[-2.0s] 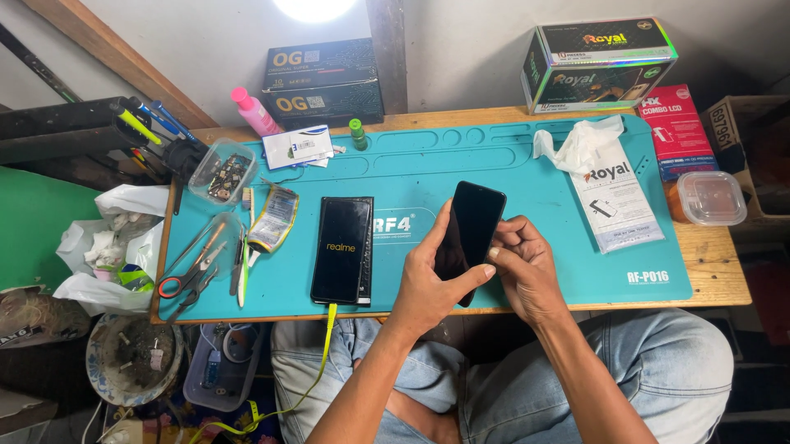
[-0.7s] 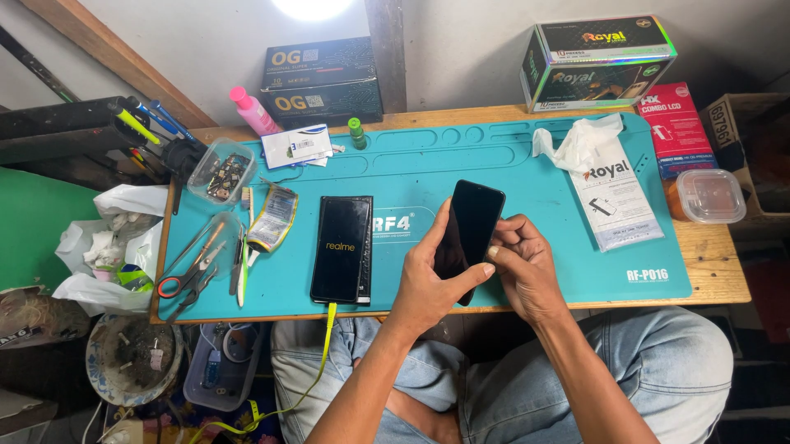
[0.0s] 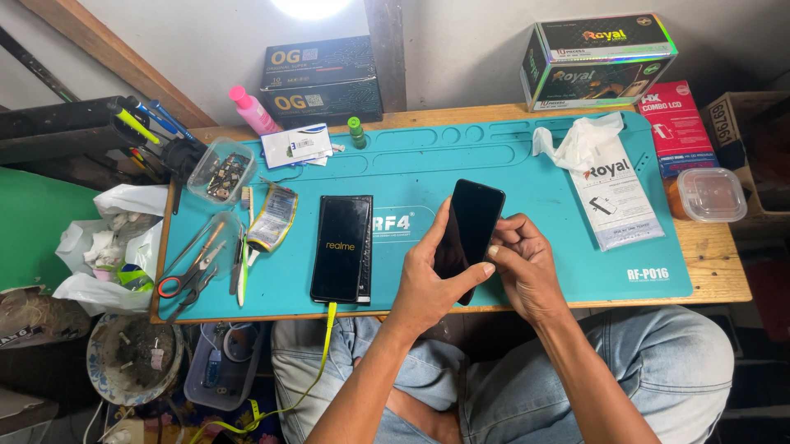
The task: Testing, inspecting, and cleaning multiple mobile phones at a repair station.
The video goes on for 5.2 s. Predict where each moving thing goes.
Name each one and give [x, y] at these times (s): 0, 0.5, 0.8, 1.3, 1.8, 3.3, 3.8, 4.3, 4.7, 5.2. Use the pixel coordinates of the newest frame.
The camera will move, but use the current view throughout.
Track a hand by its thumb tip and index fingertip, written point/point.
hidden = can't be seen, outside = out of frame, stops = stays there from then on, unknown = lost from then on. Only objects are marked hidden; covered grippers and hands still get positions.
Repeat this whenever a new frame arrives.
black Vivo smartphone: [469, 238] [470, 237] [472, 244] [469, 250] [463, 258] [504, 250] [516, 247] [525, 237] [478, 240] [410, 247]
flat red packet with purple edge: hidden hidden hidden hidden hidden outside outside outside outside [578, 193]
left hand: [495, 270]/[456, 197] [496, 269]/[455, 194] [452, 242]/[449, 197] [453, 240]/[455, 209] [446, 240]/[451, 213] [491, 242]/[481, 216] [514, 237]/[497, 210] [521, 227]/[505, 200] [468, 233]/[441, 204] [389, 238]/[388, 205]
right hand: [489, 251]/[501, 233] [495, 243]/[505, 230] [504, 231]/[500, 207] [494, 233]/[484, 209] [575, 209]/[601, 180] [644, 235]/[653, 224] [752, 315]/outside outside outside [568, 195]/[585, 175]

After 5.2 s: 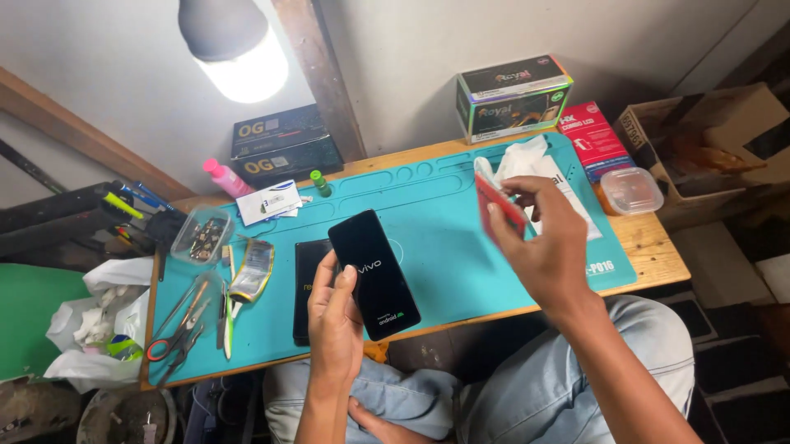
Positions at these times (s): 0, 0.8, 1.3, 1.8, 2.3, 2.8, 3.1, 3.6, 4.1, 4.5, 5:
black Vivo smartphone: [374, 274] [387, 271] [415, 275] [440, 276] [434, 274] [426, 263] stops
flat red packet with purple edge: [499, 203] [442, 269] [447, 277] [433, 268] stops
left hand: [352, 268]/[350, 240] [361, 271]/[359, 246] [393, 270]/[389, 253] [424, 264]/[409, 250] [419, 262]/[400, 248] [421, 274]/[399, 256] [407, 270]/[397, 255] [384, 275]/[387, 270] [321, 305]/[280, 281] [335, 289]/[284, 269] [287, 329]/[307, 303]
right hand: [497, 207]/[505, 189] [427, 292]/[460, 254] [456, 290]/[458, 259] [464, 337]/[454, 250] [459, 333]/[446, 253] [452, 317]/[442, 251] [459, 280]/[456, 238] [486, 198]/[484, 224] stops

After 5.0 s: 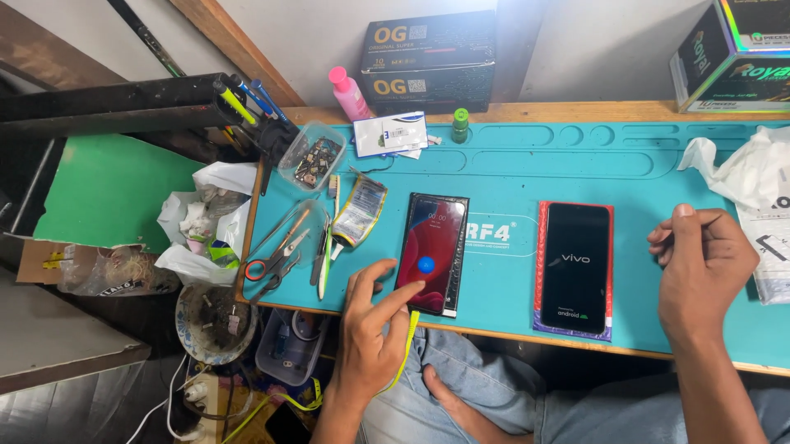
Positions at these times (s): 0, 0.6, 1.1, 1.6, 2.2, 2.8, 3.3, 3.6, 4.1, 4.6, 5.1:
Realme smartphone: [431, 253] [431, 253] [435, 252] [436, 246] [420, 253] [424, 257] [426, 253] [424, 255] [413, 265] [420, 263] [427, 246]
left hand: [397, 303]/[425, 280] [406, 271]/[396, 235] [461, 264]/[407, 226] [458, 261]/[408, 222] [445, 285]/[387, 231] [382, 269]/[384, 234] [396, 270]/[389, 227] [404, 277]/[389, 228] [393, 284]/[382, 239] [399, 276]/[389, 231] [416, 270]/[396, 219]
right hand: [685, 205]/[669, 232] [682, 204]/[670, 231] [683, 203]/[668, 229] [682, 203]/[667, 229] [468, 243]/[422, 230] [454, 235]/[414, 233] [456, 238]/[419, 235] [454, 241]/[419, 237] [445, 252]/[413, 246] [448, 245]/[413, 238] [456, 232]/[418, 219]

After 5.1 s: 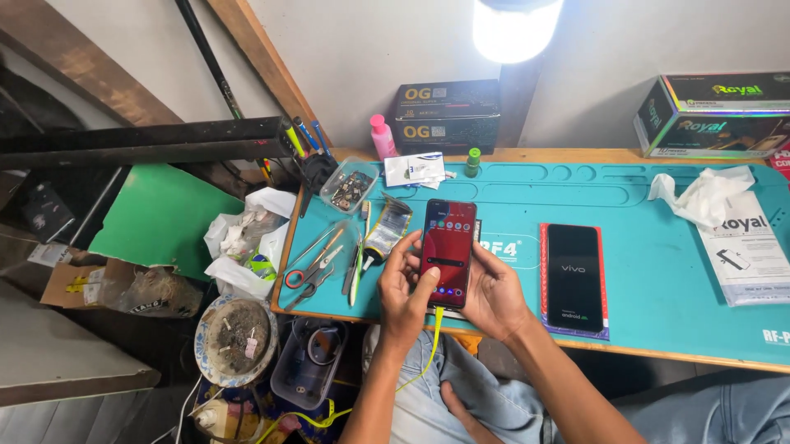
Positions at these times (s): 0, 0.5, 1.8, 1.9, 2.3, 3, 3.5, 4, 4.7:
left hand: [438, 272]/[422, 231] [427, 270]/[422, 234] [433, 292]/[421, 229] [433, 291]/[422, 229] [440, 289]/[423, 228] [433, 279]/[423, 230] [460, 295]/[425, 225] [433, 276]/[425, 230] [431, 276]/[424, 230]

